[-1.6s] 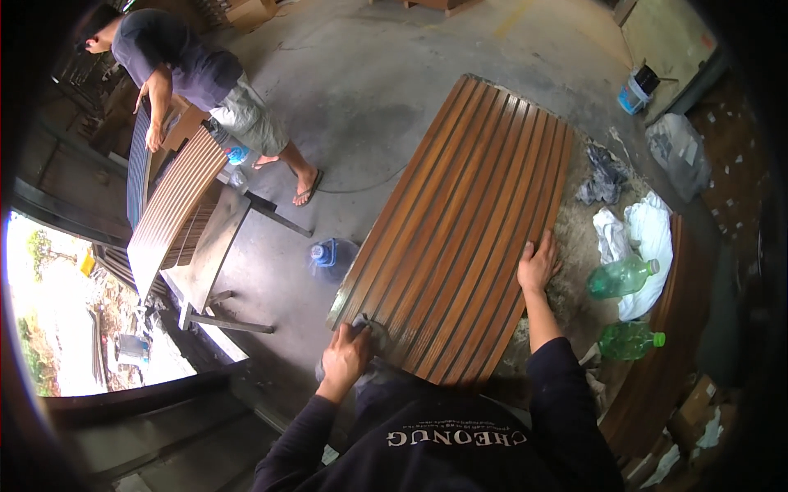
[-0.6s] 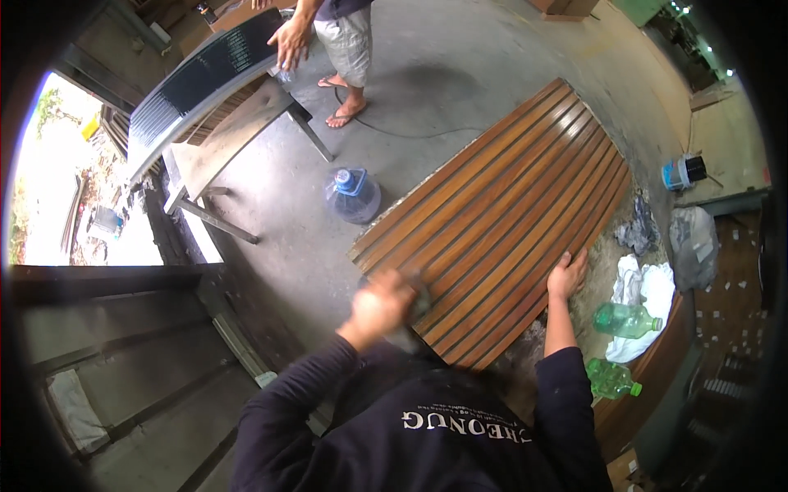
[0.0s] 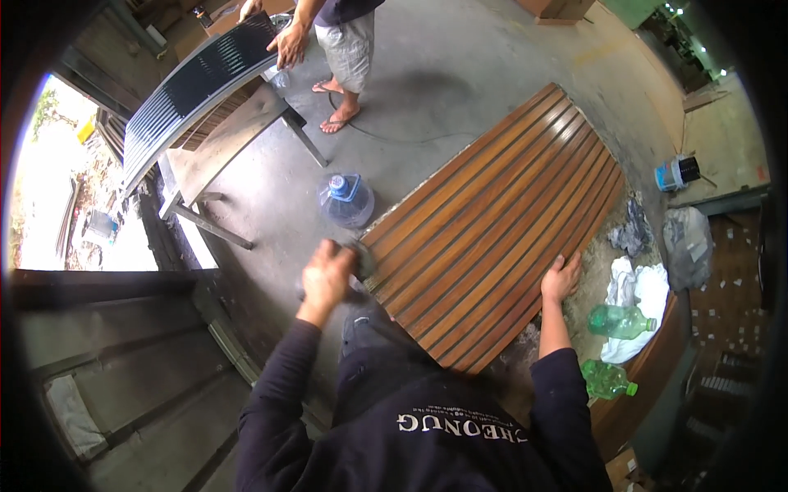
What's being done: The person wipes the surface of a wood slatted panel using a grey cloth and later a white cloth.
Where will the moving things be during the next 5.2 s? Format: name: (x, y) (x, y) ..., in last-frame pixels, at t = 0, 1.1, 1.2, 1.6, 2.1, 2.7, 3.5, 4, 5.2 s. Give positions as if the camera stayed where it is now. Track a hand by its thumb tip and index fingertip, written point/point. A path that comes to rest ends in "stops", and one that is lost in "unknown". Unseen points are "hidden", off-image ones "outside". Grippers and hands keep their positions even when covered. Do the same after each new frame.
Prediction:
brown slatted wood panel: (499, 230) (497, 219) (500, 222) (488, 225) (493, 231) (493, 231) (493, 231) (478, 222) (483, 213)
grey cloth: (355, 261) (343, 276) (336, 249) (313, 327) (314, 258) (370, 329) (521, 325) (520, 282) (421, 261)
left hand: (345, 266)/(352, 251) (353, 267)/(353, 259) (384, 235)/(378, 229) (317, 316)/(314, 312) (311, 248)/(310, 243) (347, 334)/(333, 270) (453, 281)/(444, 247) (369, 267)/(353, 247) (421, 307)/(382, 264)
right hand: (561, 259)/(580, 254) (558, 259)/(578, 255) (558, 257)/(577, 252) (558, 255)/(577, 250) (502, 319)/(529, 304) (363, 352)/(365, 332) (559, 316)/(593, 289) (493, 291)/(518, 271) (388, 254)/(386, 242)

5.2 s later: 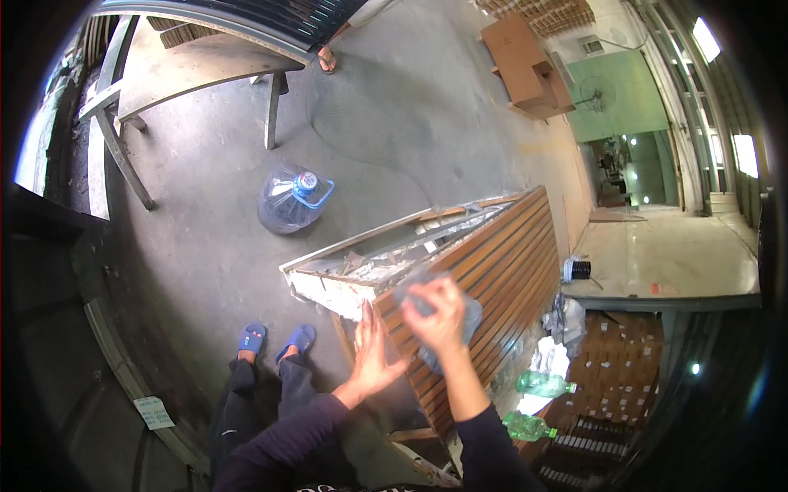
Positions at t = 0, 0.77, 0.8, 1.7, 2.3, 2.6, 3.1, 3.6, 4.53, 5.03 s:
grey cloth: (453, 322) (452, 326) (456, 322) (469, 306) (464, 329) (434, 346) (433, 353) (428, 358) (449, 348) (463, 344)
left hand: (405, 360)/(373, 306) (403, 359)/(368, 304) (403, 358)/(367, 303) (383, 346)/(351, 297) (392, 258)/(372, 261) (391, 263)/(377, 264) (394, 265)/(378, 261) (397, 265)/(379, 264) (391, 264)/(376, 260) (448, 238)/(433, 226)
right hand: (407, 302)/(413, 290) (426, 287)/(431, 275) (439, 272)/(445, 260) (460, 267)/(476, 252) (438, 288)/(453, 276) (381, 335)/(392, 319) (385, 335)/(396, 324) (375, 343)/(384, 330) (452, 305)/(463, 298) (449, 303)/(458, 293)

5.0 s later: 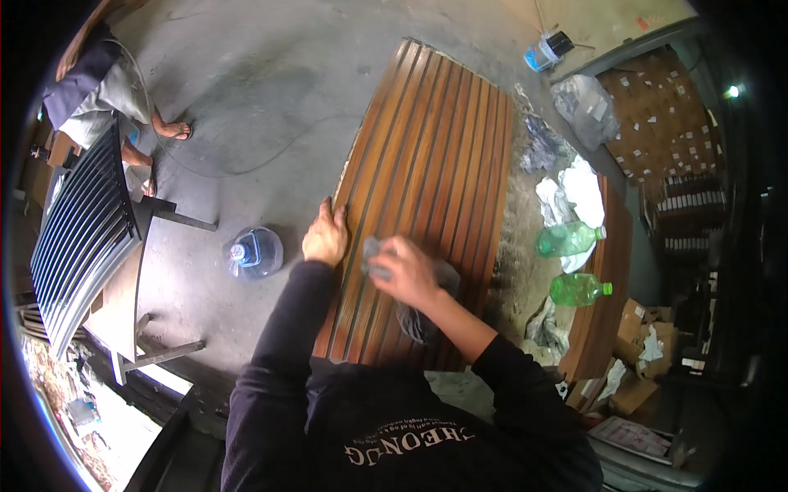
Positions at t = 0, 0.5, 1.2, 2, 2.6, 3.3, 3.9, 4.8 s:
brown slatted wood panel: (425, 191) (422, 168) (404, 164) (417, 156) (422, 156) (408, 151) (397, 155) (421, 157)
grey cloth: (419, 295) (428, 220) (446, 93) (444, 90) (421, 222) (442, 263) (477, 137) (460, 267)
left hand: (338, 208)/(326, 202) (317, 222)/(310, 221) (313, 252)/(309, 246) (328, 238)/(323, 243) (321, 207)/(317, 219) (300, 228)/(293, 218) (301, 235)/(290, 230) (319, 216)/(302, 226)
right hand: (379, 269)/(379, 256) (385, 197)/(390, 183) (425, 58)/(432, 52) (422, 55)/(430, 50) (378, 223)/(383, 208) (415, 224)/(420, 209) (471, 102)/(479, 97) (448, 236)/(459, 229)

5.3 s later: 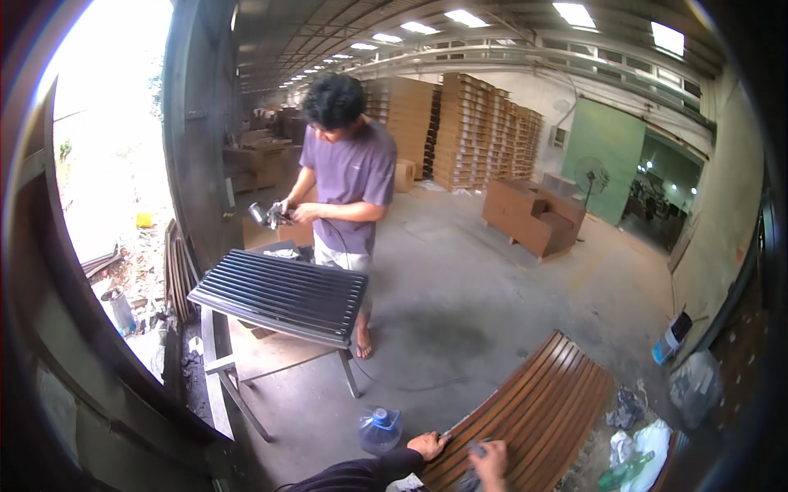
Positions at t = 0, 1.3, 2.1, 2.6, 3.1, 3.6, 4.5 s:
brown slatted wood panel: (536, 412) (525, 433) (525, 440) (528, 435) (522, 436) (515, 443) (517, 447)
grey cloth: (478, 467) outside outside outside (529, 477) (522, 489) outside
left hand: (453, 438)/(440, 439) (446, 440)/(430, 444) (443, 440)/(425, 438) (442, 440)/(428, 441) (444, 438)/(424, 439) (411, 443)/(400, 445) (424, 444)/(409, 453)
right hand: (475, 458)/(485, 451) outside/(542, 489) outside outside/(512, 484) (521, 481)/(537, 472) outside/(506, 489) outside

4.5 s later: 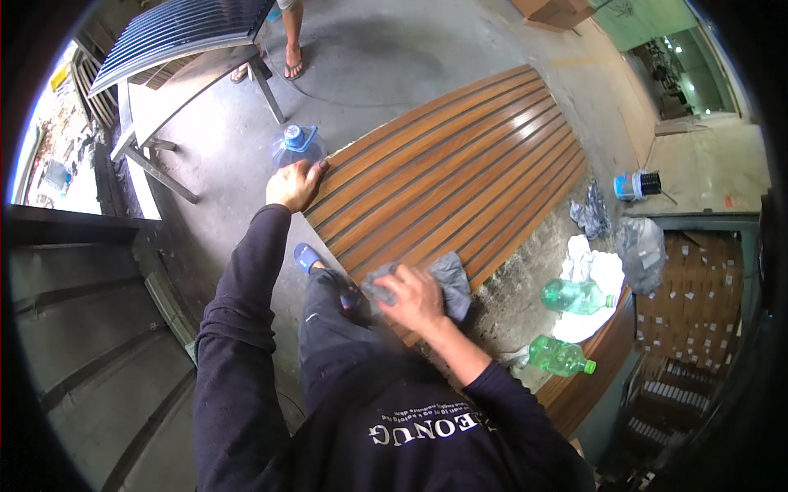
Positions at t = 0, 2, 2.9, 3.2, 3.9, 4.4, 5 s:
brown slatted wood panel: (456, 184) (475, 163) (476, 170) (474, 173) (477, 180) (469, 179) (479, 159)
grey cloth: (431, 285) (439, 267) (372, 265) (442, 307) (409, 329) (432, 334) (544, 204)
left hand: (324, 160)/(310, 175) (345, 162)/(326, 164) (362, 161)/(337, 162) (361, 162)/(338, 162) (342, 154)/(321, 146) (346, 128)/(343, 141) (361, 138)/(340, 120)
right hand: (382, 297)/(384, 284) (420, 260)/(427, 260) (326, 260)/(340, 247) (414, 279)/(428, 276) (395, 320)/(412, 315) (417, 308)/(431, 304) (552, 172)/(558, 174)

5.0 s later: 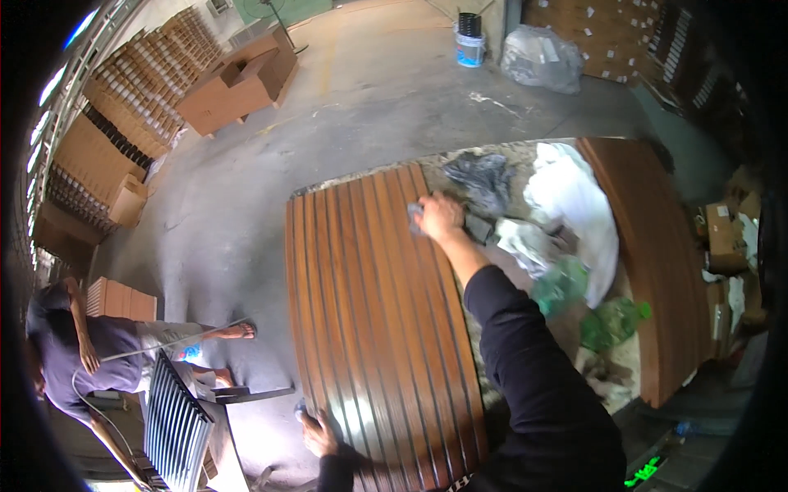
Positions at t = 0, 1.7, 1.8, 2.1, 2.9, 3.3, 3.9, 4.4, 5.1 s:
brown slatted wood panel: (376, 314) (385, 347) stops
grey cloth: (456, 224) (557, 323) stops
stained white cloth: (609, 379) (595, 395) (592, 387) (609, 429) outside outside (292, 426) outside outside
left hand: (320, 409)/(302, 407) (347, 448)/(319, 428) (347, 450)/(320, 430) (429, 464)/(415, 447) (492, 467)/(475, 459) outside outside (439, 469)/(381, 449) (342, 472)/(340, 453)
right hand: (418, 216)/(424, 205) (574, 378)/(591, 355) (586, 379)/(600, 360) (614, 394)/(609, 381) (504, 483)/(492, 466) (479, 478)/(459, 471) (294, 367)/(282, 349) (437, 425)/(405, 420) outside/(339, 463)

